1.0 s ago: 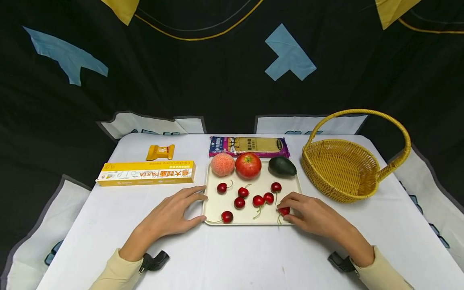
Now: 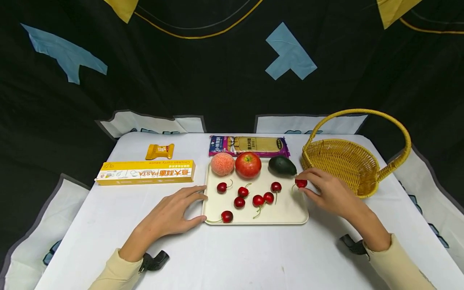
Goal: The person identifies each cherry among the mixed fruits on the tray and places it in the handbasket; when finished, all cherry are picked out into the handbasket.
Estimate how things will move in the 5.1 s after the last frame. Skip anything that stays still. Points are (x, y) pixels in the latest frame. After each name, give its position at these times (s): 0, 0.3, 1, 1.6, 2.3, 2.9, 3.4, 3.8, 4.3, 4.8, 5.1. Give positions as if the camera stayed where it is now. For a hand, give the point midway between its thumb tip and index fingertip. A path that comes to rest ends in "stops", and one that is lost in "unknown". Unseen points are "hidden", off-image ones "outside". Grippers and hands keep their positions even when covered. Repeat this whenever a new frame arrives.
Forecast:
red cherry: (301, 183) (308, 174) (322, 160) stops
right hand: (290, 185) (299, 176) (314, 162) (315, 160) (314, 160) (311, 158) (313, 159) (315, 157) (309, 158) (299, 163) (292, 169)

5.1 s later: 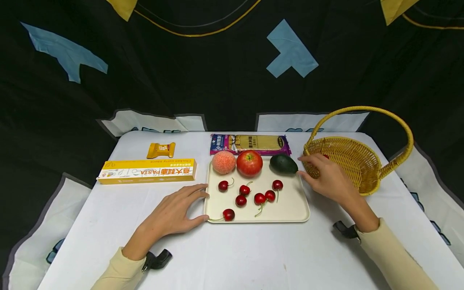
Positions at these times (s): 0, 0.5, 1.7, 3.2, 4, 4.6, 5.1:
red cherry: (277, 185) (277, 185) (278, 186) (293, 172) (314, 160) (322, 159) (326, 161)
right hand: (293, 167) (279, 179) (271, 187) (285, 175) (306, 161) (314, 160) (318, 163)

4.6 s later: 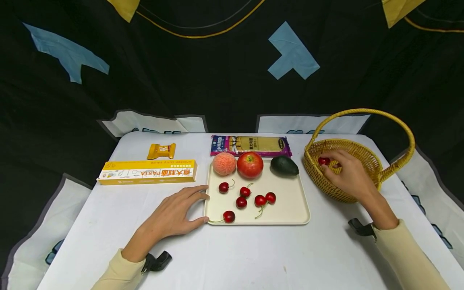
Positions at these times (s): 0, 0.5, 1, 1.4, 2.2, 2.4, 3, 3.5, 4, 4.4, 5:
right hand: (315, 162) (319, 165) (318, 166) (317, 165) (315, 166) (315, 166) (316, 164) (311, 159) (302, 161) (292, 170) (275, 188)

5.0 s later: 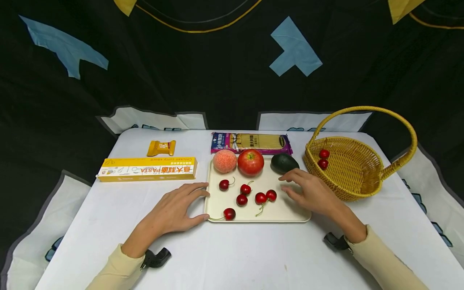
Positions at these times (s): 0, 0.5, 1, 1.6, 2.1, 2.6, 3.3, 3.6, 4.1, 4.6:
red cherry: (271, 195) (271, 195) (272, 197) (278, 196) (289, 187) (301, 179) (323, 165) (328, 163) (333, 158) (334, 158)
right hand: (276, 186) (268, 195) (266, 199) (272, 198) (282, 190) (295, 180) (317, 167) (321, 165) (326, 159) (328, 158)

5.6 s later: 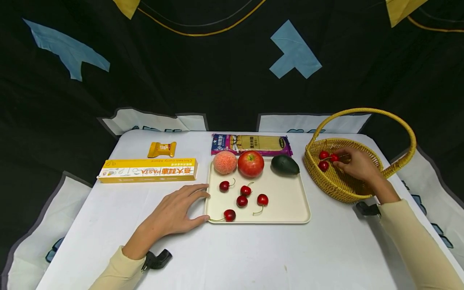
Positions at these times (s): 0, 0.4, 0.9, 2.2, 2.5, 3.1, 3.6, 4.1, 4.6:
right hand: (327, 158) (327, 158) (323, 155) (293, 150) (279, 154) (248, 167) (232, 178) (221, 184) (218, 191)

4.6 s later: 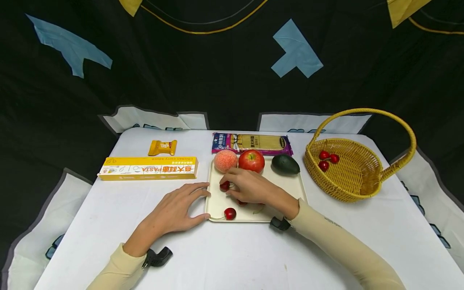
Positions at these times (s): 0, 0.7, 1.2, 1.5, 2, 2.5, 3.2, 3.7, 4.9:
red cherry: (225, 185) (227, 186) (240, 173) (250, 169) (272, 164) (295, 159) (320, 156) (330, 157) (333, 163)
right hand: (219, 189) (221, 190) (233, 177) (245, 172) (265, 166) (288, 162) (314, 158) (322, 158) (326, 164)

